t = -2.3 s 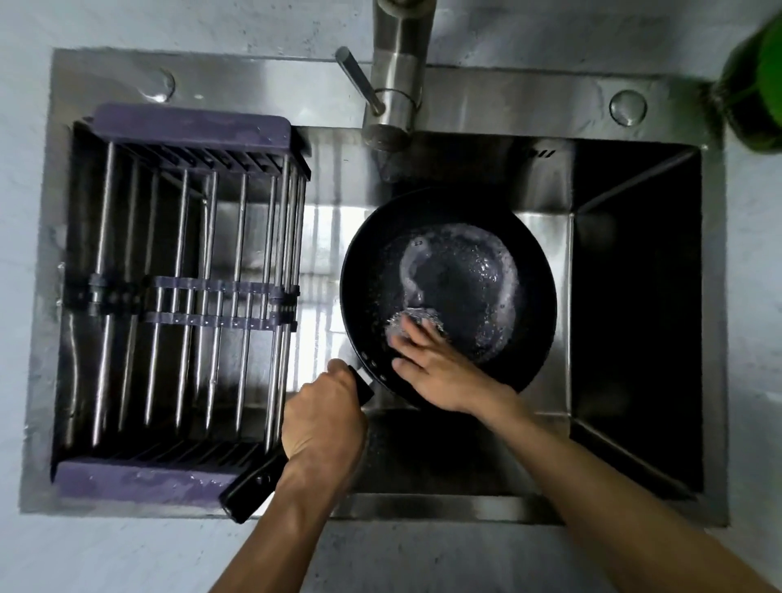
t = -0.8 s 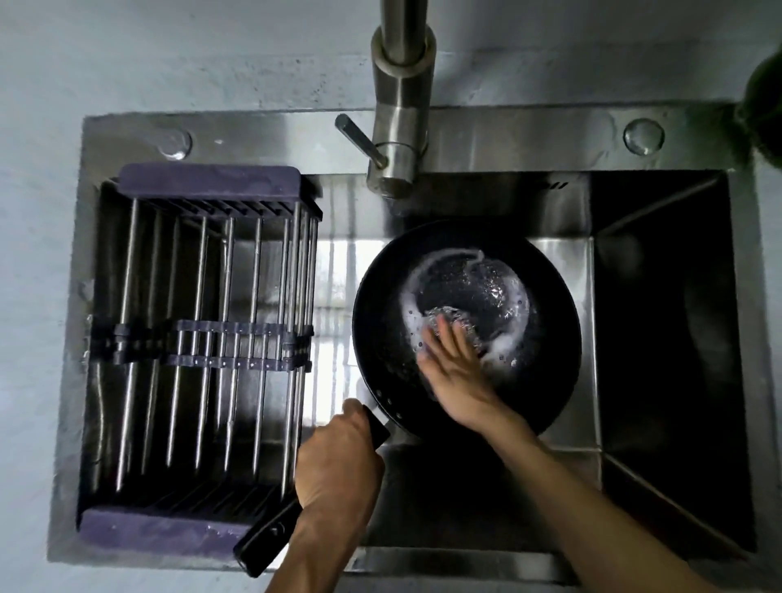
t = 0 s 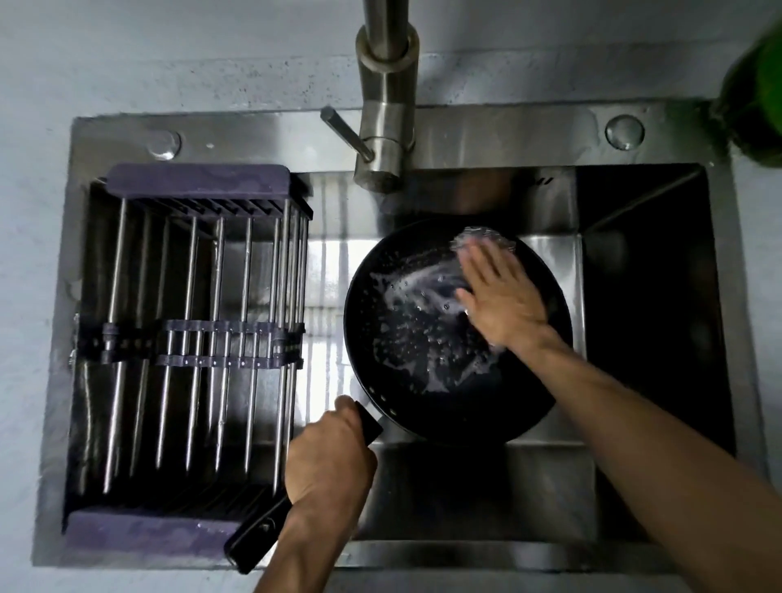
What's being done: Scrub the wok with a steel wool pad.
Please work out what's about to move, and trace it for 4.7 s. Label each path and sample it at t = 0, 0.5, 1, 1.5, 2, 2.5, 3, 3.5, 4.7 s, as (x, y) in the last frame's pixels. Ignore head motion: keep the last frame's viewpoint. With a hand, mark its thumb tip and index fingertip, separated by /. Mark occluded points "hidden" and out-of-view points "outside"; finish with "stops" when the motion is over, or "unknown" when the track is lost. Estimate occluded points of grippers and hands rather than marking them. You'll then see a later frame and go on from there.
steel wool pad: (481, 243) (404, 363) (456, 401) (475, 414) (422, 326) (477, 304) (436, 356) (455, 299) (452, 265)
right hand: (451, 292)/(462, 254) (399, 377)/(404, 343) (435, 408)/(435, 393) (458, 423)/(458, 419) (413, 353)/(411, 328) (427, 327)/(435, 302) (420, 376)/(408, 350) (419, 340)/(413, 318) (436, 302)/(446, 273)

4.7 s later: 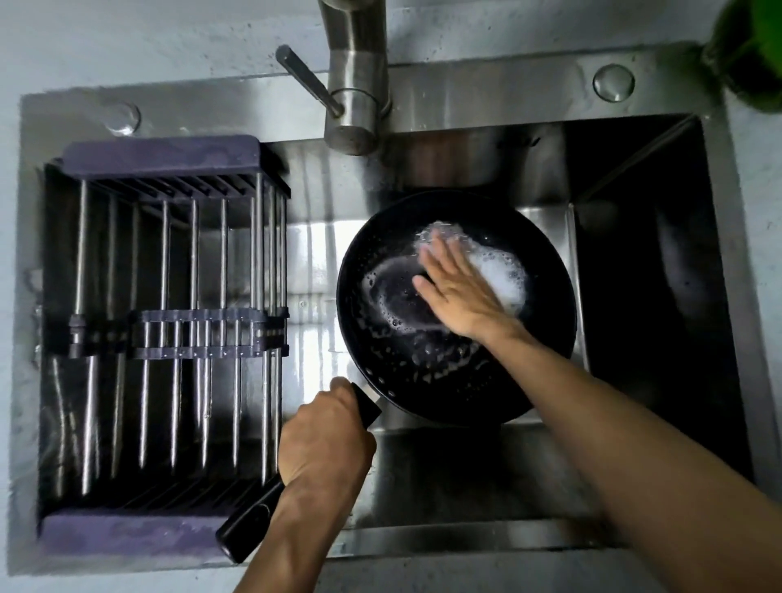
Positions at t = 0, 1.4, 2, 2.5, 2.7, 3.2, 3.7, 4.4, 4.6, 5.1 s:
steel wool pad: (441, 241) (421, 385) (463, 342) (452, 265) (414, 341) (451, 270) (402, 336) (370, 327) (419, 272) (401, 238)
right hand: (426, 280)/(435, 250) (411, 395)/(406, 369) (421, 371)/(418, 343) (429, 303)/(431, 281) (404, 371)/(400, 346) (425, 308)/(430, 283) (390, 354)/(391, 333) (363, 318)/(372, 302) (365, 295)/(372, 285) (386, 277)/(399, 238)

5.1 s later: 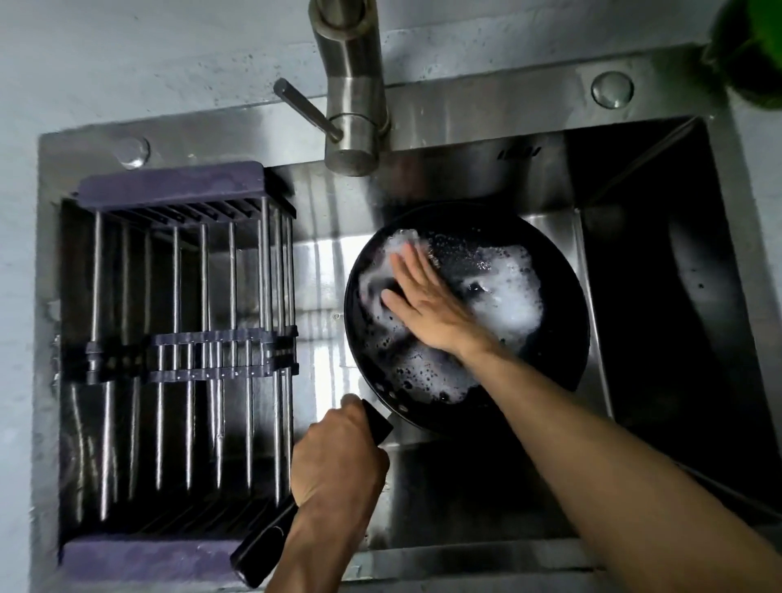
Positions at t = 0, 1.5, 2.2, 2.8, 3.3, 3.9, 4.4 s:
black wok with handle: (466, 318) (463, 319) (466, 318) (478, 328) stops
steel wool pad: (407, 251) (434, 409) (523, 388) (424, 316) (507, 302) (438, 310) (415, 329)
right hand: (394, 290)/(405, 250) (437, 410)/(435, 411) (472, 400)/(481, 405) (413, 343)/(414, 312) (463, 344)/(472, 324) (422, 344)/(423, 315) (405, 364)/(408, 331)

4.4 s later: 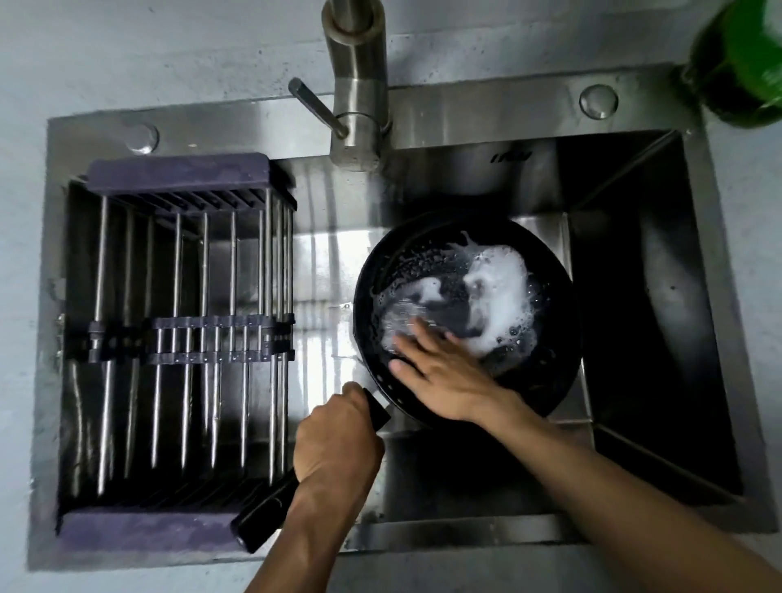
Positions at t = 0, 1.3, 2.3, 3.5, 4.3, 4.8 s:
steel wool pad: (407, 323) (441, 354) (455, 350) (509, 285) (377, 336) (409, 288)
right hand: (396, 355)/(400, 325) (431, 360)/(435, 340) (451, 396)/(446, 364) (450, 296)/(467, 288) (370, 364)/(358, 343) (400, 322)/(401, 301)

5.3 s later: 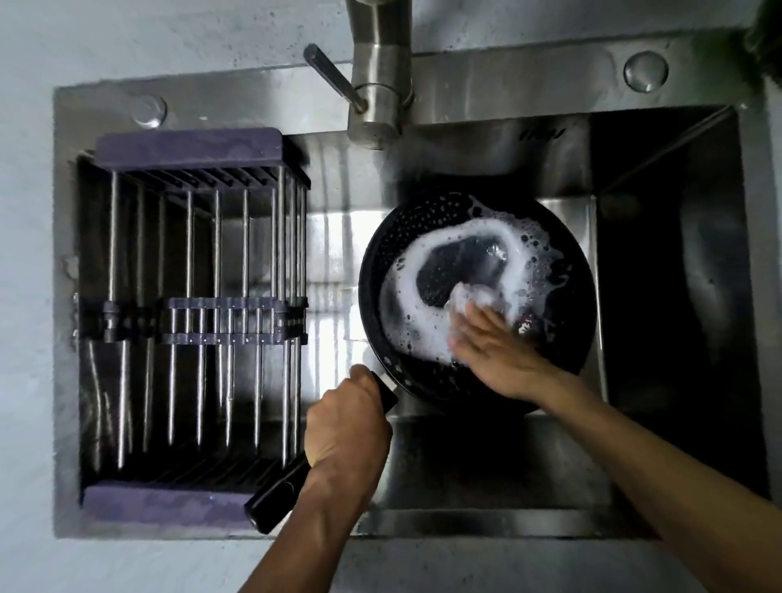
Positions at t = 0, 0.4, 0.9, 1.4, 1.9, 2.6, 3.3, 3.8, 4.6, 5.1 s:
steel wool pad: (474, 304) (384, 272) (533, 252) (486, 373) (433, 351) (441, 313) (527, 258) (558, 334) (521, 381) (504, 392)
right hand: (433, 341)/(435, 312) (374, 280)/(374, 256) (498, 283)/(515, 259) (476, 388)/(475, 374) (412, 373)/(406, 352) (421, 325)/(424, 298) (510, 294)/(516, 261) (511, 383)/(504, 357) (481, 403)/(476, 398) (466, 398)/(465, 383)

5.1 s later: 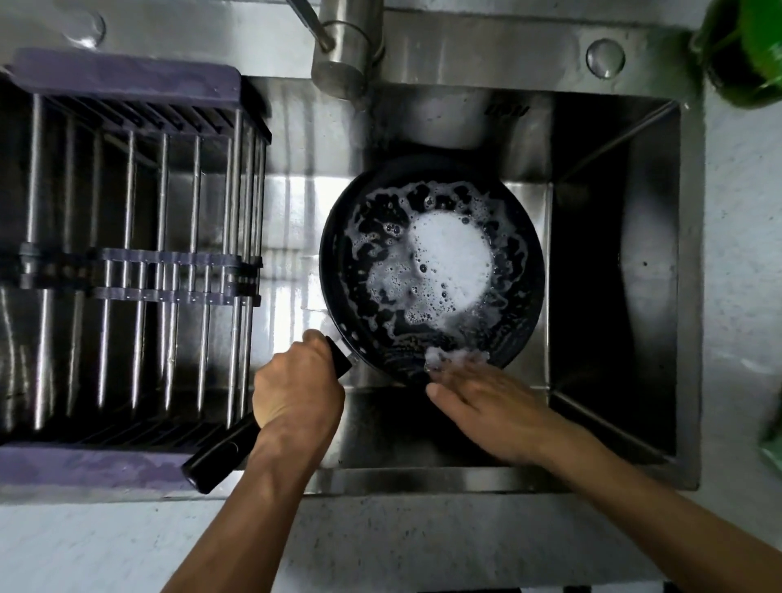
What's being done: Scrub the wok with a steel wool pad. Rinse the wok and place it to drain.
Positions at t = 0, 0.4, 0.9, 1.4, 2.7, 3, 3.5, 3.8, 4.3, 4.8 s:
black wok with handle: (431, 269) (435, 268) (437, 273) (435, 275) (432, 272) (435, 277) (435, 277) (432, 274) (445, 284) (445, 284)
steel wool pad: (456, 361) (399, 314) (373, 236) (447, 190) (445, 284) (364, 219) (411, 189) (427, 329) (483, 333) (564, 290)
left hand: (311, 366)/(313, 346) (318, 367)/(318, 346) (315, 364)/(320, 344) (316, 363)/(320, 344) (312, 363)/(318, 343) (312, 359)/(317, 342) (312, 363)/(317, 346) (311, 368)/(313, 344) (311, 256)/(276, 206) (266, 151)/(242, 181)
right hand: (420, 365)/(420, 353) (376, 348)/(372, 334) (345, 262)/(342, 244) (394, 224)/(416, 188) (404, 324)/(407, 291) (347, 257)/(352, 222) (394, 233)/(401, 203) (409, 355)/(416, 338) (483, 339)/(474, 303) (566, 291)/(575, 248)

